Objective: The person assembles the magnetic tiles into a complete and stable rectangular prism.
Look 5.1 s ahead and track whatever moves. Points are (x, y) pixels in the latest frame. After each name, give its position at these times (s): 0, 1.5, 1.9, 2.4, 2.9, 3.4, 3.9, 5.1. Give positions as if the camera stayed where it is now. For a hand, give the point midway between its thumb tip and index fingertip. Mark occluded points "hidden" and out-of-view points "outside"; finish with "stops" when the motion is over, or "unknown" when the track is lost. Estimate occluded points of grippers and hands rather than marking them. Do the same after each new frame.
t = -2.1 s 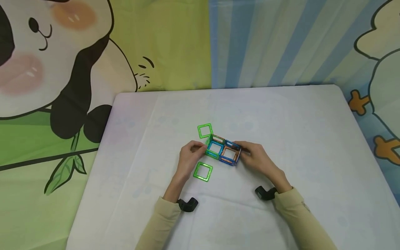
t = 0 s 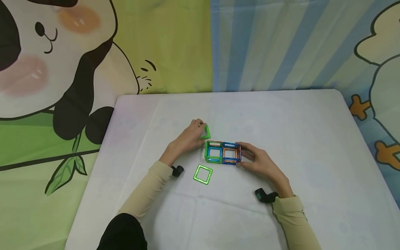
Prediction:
green square magnetic tile: (203, 132) (230, 148) stops
green square magnetic tile: (202, 174) (202, 174) (202, 174) (202, 174) (202, 174) (202, 174) (203, 174) (212, 149)
left hand: (204, 132) (233, 150) (234, 152) (233, 150) (217, 158) (209, 177) (205, 176) (214, 152)

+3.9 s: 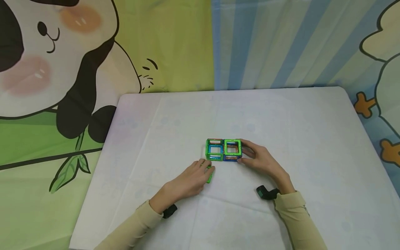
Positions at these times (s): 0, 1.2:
green square magnetic tile: (205, 173) (214, 148)
left hand: (207, 175) (216, 150)

